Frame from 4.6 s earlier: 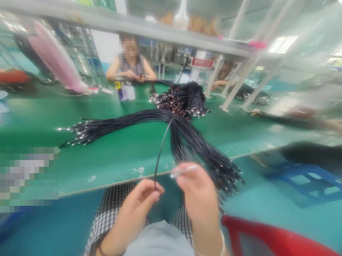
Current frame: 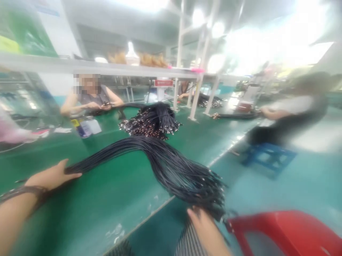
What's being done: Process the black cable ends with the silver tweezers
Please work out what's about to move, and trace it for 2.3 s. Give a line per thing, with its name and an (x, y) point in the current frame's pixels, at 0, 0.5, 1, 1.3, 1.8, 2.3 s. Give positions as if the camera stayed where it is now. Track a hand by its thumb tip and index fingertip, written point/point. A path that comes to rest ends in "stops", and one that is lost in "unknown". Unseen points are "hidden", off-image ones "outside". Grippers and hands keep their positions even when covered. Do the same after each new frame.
silver tweezers: hidden hidden hidden (209, 143) (161, 172) hidden
large bundle of black cables: (144, 145) (146, 145) (141, 144) (133, 147) (135, 148) (138, 148)
right hand: (187, 210)/(187, 208) (205, 152)/(205, 152) (206, 139)/(206, 142) (203, 137)/(204, 146) (155, 172)/(156, 175) (160, 166)/(159, 169)

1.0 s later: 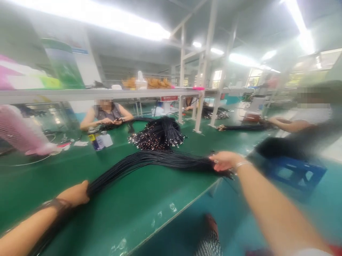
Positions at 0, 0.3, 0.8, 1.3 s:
silver tweezers: hidden (212, 157) (166, 187) hidden
large bundle of black cables: (147, 158) (140, 162) (141, 162) (144, 162)
right hand: (210, 153)/(211, 155) (206, 151)/(208, 160) (160, 187)/(160, 190) (165, 181)/(164, 183)

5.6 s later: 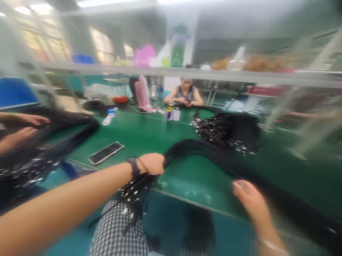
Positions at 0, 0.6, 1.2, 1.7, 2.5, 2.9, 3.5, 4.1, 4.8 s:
silver tweezers: (243, 186) (244, 187) (205, 233) (170, 214) (167, 226) (196, 230) outside (178, 218) (177, 204)
small bunch of black cables: hidden (167, 206) (168, 220) (162, 212) (158, 214) (174, 223) (176, 204) (169, 213) (176, 219)
left hand: (168, 172)/(166, 168) (167, 199)/(172, 207) (174, 250)/(176, 243) unknown
right hand: (237, 181)/(235, 183) (235, 185)/(237, 186) (206, 225)/(202, 219) (173, 208)/(168, 207) (176, 221)/(169, 221) (201, 231)/(193, 221) (163, 254)/(167, 236) (184, 209)/(178, 209) (177, 196)/(170, 199)

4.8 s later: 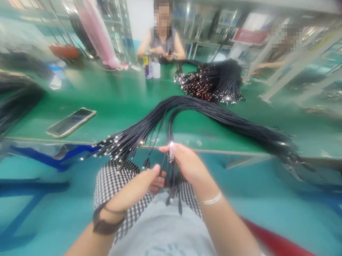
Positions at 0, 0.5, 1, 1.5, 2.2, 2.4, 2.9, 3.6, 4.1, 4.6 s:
silver tweezers: (171, 152) (182, 158) (180, 164) (188, 143) (186, 159) (185, 158) (186, 159) (187, 161) stops
small bunch of black cables: (172, 164) (168, 165) (167, 165) (170, 162) (160, 155) stops
single black cable: hidden hidden hidden (181, 134) (172, 137) (173, 137) (174, 138) (174, 135) stops
left hand: (160, 164)/(167, 179) (180, 177)/(178, 180) (177, 177)/(179, 178) (185, 180)/(184, 179) (179, 174)/(177, 175) (179, 173)/(177, 175) (179, 175)/(178, 178) (182, 174)/(171, 172) stops
right hand: (170, 145)/(163, 150) (178, 154)/(174, 156) (176, 159)/(172, 161) (185, 140)/(182, 140) (182, 163)/(187, 155) (180, 161)/(186, 155) (181, 159)/(186, 158) (182, 163)/(189, 158) stops

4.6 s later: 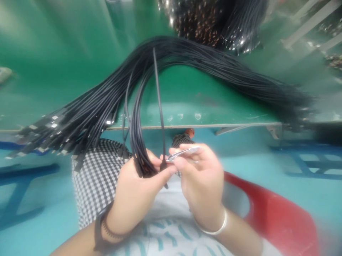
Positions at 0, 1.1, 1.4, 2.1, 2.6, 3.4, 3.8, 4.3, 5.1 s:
silver tweezers: (183, 153) (176, 165) (174, 166) (176, 166) (187, 151) (154, 153) (190, 120) (184, 105) (177, 158)
small bunch of black cables: (136, 141) (133, 144) (133, 145) (136, 146) (139, 145) (146, 139) (150, 143) (146, 144) (133, 146)
single black cable: (160, 107) (148, 115) (148, 114) (151, 116) (153, 116) (190, 113) stops
single black cable: hidden hidden hidden hidden hidden hidden (166, 95) (163, 82) (148, 120)
left hand: (175, 164)/(158, 166) (166, 176)/(156, 175) (168, 175)/(158, 174) (171, 180)/(158, 179) (175, 180)/(160, 175) (165, 172)/(169, 160) (169, 174)/(175, 164) (171, 173)/(171, 170) (166, 174)/(159, 175)
right hand: (170, 158)/(184, 149) (163, 172)/(175, 158) (162, 172)/(174, 161) (163, 174)/(175, 160) (176, 162)/(189, 149) (146, 168)/(149, 154) (174, 126)/(185, 112) (170, 111)/(181, 97) (168, 168)/(178, 155)

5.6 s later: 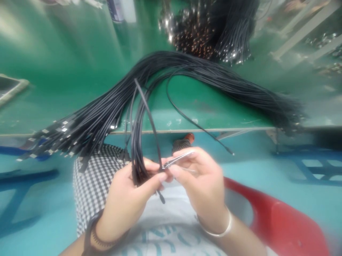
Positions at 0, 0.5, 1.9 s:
silver tweezers: (177, 160) (185, 158) (171, 165)
small bunch of black cables: (137, 149) (145, 149) (143, 145)
single black cable: (153, 124) (163, 127) (165, 121)
left hand: (169, 174)/(161, 175) (171, 183)/(168, 178) (176, 178)/(165, 171)
right hand: (167, 167)/(176, 159) (175, 162)/(185, 156) (165, 174)/(170, 161)

